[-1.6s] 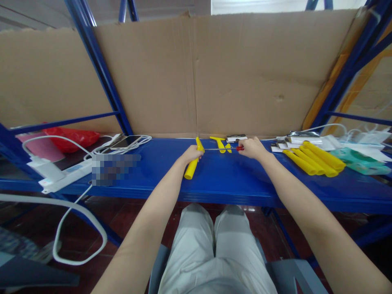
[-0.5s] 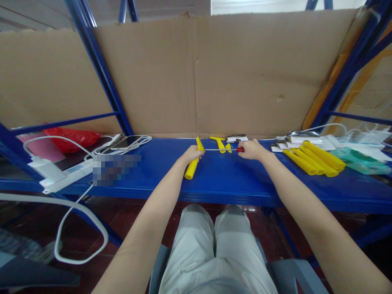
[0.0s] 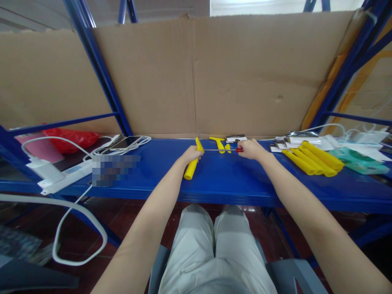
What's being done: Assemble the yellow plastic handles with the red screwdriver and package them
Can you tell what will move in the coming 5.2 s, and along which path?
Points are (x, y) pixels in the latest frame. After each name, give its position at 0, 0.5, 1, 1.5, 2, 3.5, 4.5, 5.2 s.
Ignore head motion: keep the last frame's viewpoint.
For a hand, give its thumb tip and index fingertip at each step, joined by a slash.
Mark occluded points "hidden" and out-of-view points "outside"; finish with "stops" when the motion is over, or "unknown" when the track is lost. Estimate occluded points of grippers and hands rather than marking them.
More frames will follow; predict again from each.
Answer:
right hand: (240, 151)/(239, 150) (239, 150)/(239, 149) (239, 152)/(240, 151) (239, 152)/(240, 150) (240, 155)/(241, 154) (239, 157)/(241, 158) (240, 159)/(242, 160) (241, 160)/(241, 158)

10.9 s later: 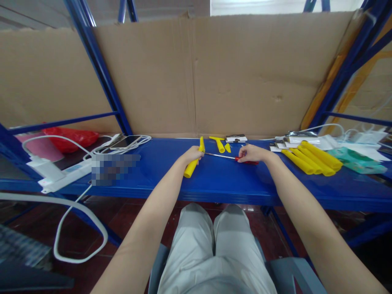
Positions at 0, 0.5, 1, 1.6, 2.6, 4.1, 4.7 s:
right hand: (238, 161)/(240, 159) (234, 154)/(232, 153) (212, 151)/(205, 151) (206, 149)/(204, 150) (224, 137)/(222, 138) (250, 149)/(248, 148) (249, 152)/(248, 150)

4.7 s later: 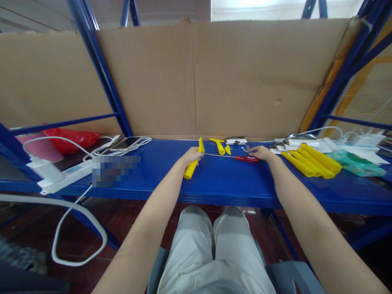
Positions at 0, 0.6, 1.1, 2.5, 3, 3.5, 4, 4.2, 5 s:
yellow T-shaped plastic handle: (195, 163) (194, 156) (230, 151) (187, 156) (189, 159) stops
red-handled screwdriver: (237, 158) (237, 158) (237, 158) (237, 158) (237, 158) (238, 157) (234, 151) stops
left hand: (202, 157)/(204, 155) (203, 151)/(203, 149) (237, 148)/(238, 147) (194, 146)/(193, 142) (197, 151)/(192, 143) (196, 151)/(192, 143) (198, 152)/(195, 144) stops
right hand: (249, 154)/(248, 152) (253, 155)/(249, 154) (252, 148)/(249, 146) (233, 153)/(229, 153) (236, 150)/(230, 149) (236, 161)/(237, 160) (232, 155)/(234, 152) stops

